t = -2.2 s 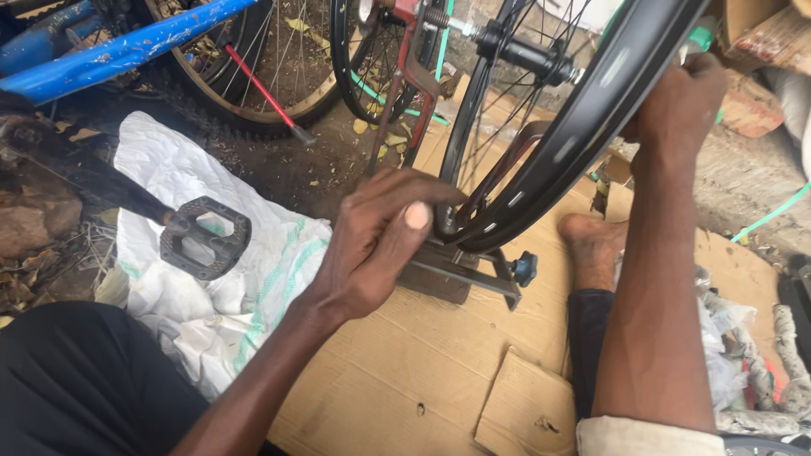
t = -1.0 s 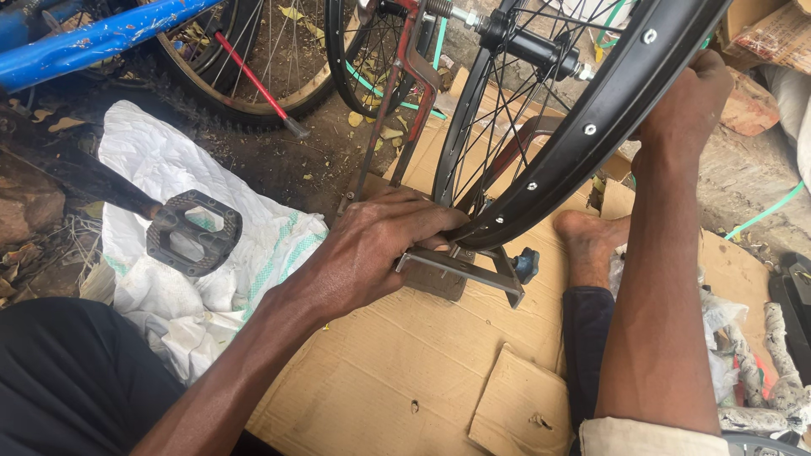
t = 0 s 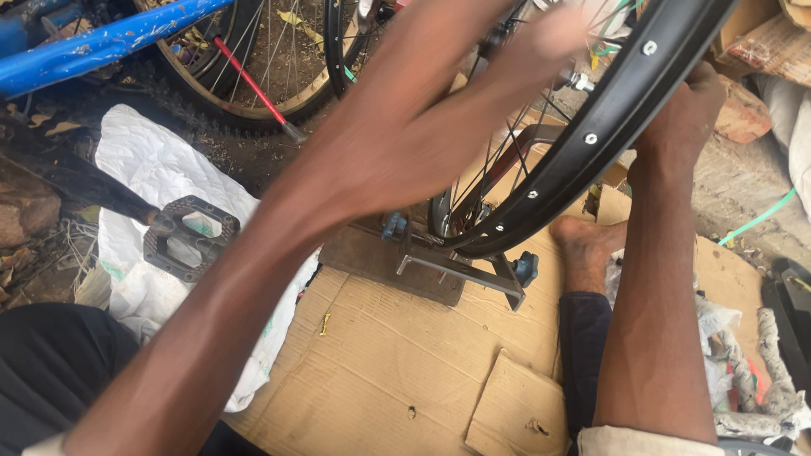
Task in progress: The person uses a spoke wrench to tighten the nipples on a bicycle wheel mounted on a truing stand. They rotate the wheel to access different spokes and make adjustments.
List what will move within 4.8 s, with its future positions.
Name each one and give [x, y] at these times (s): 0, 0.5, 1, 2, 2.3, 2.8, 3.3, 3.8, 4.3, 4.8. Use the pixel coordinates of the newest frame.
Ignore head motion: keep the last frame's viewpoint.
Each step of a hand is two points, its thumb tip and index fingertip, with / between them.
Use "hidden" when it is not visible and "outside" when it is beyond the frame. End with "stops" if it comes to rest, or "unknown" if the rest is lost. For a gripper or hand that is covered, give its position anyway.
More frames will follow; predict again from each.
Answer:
left hand: [539, 76]/[562, 10] [503, 163]/[476, 195] [587, 161]/[522, 168] [525, 188]/[486, 201] [405, 186]/[382, 222] [409, 223]/[414, 219] [408, 223]/[409, 219] [409, 225]/[404, 219] [410, 217]/[405, 224] [414, 199]/[419, 201]

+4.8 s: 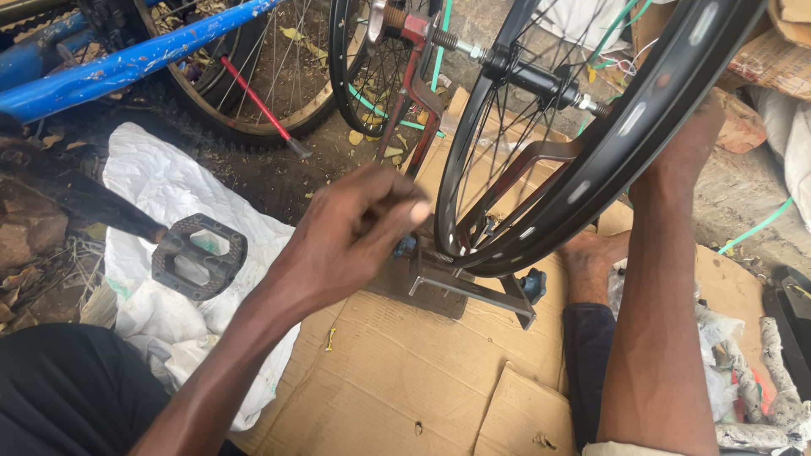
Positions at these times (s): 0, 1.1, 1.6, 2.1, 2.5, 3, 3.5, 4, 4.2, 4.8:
black spoked bicycle wheel without tire: [566, 105] [570, 104] [574, 105] [582, 100] [583, 106] [587, 102] [565, 95] [573, 93] [572, 95] [564, 108]
round silver spoke wrench: hidden hidden hidden [700, 129] [555, 215] [560, 203] hidden hidden hidden hidden
left hand: [422, 217]/[426, 219] [577, 194]/[550, 188] [574, 209]/[561, 196] [550, 216]/[521, 213] [540, 220]/[514, 218] [560, 184]/[535, 179] [537, 190]/[560, 69] [561, 164]/[587, 48] [555, 169]/[584, 61] [615, 96]/[621, 31]
right hand: [668, 74]/[654, 79] [661, 77]/[651, 80] [655, 81]/[657, 79] [672, 128]/[672, 138] [534, 236]/[555, 216] [534, 222]/[575, 178] [599, 101]/[598, 72] [577, 98]/[649, 43] [600, 43]/[655, 92] [619, 53]/[632, 81]

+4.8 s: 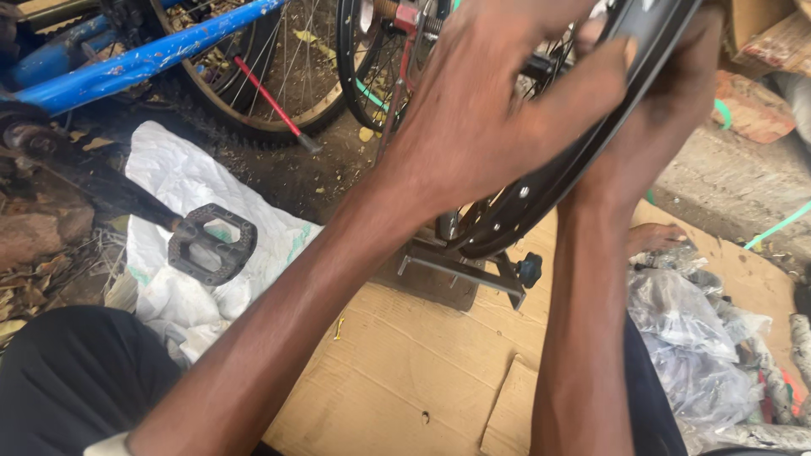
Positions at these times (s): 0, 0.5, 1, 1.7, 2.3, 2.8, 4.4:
black spoked bicycle wheel without tire: [558, 86] [559, 104] [565, 98] [562, 98] [550, 89] stops
left hand: [603, 68]/[609, 3] [652, 9]/[623, 2] outside outside outside/[622, 7] outside/[652, 18] [810, 95]/[665, 111]
right hand: [613, 29]/[628, 58] [593, 87]/[586, 85] [590, 51]/[630, 69] [572, 84]/[620, 93] [612, 59]/[608, 28] [567, 12]/[636, 61] [536, 99]/[589, 127]

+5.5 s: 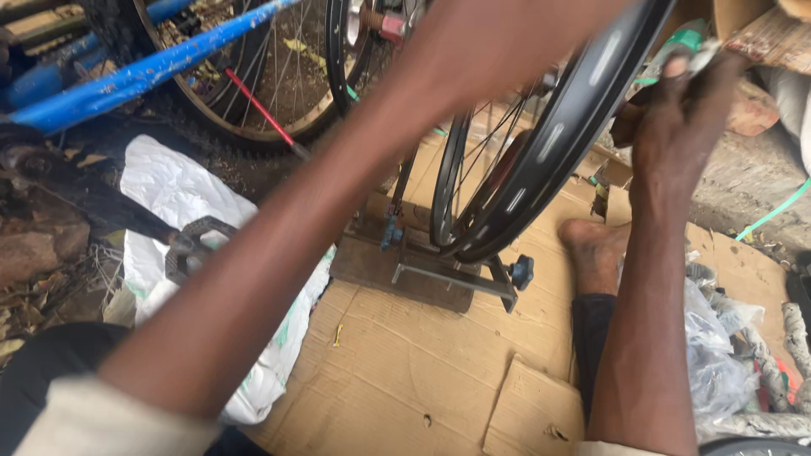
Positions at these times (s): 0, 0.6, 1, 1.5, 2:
right hand: [680, 58]/[687, 55] [666, 62]/[668, 57] [666, 62]/[668, 55] [674, 63]/[687, 45] [498, 255]/[511, 247]

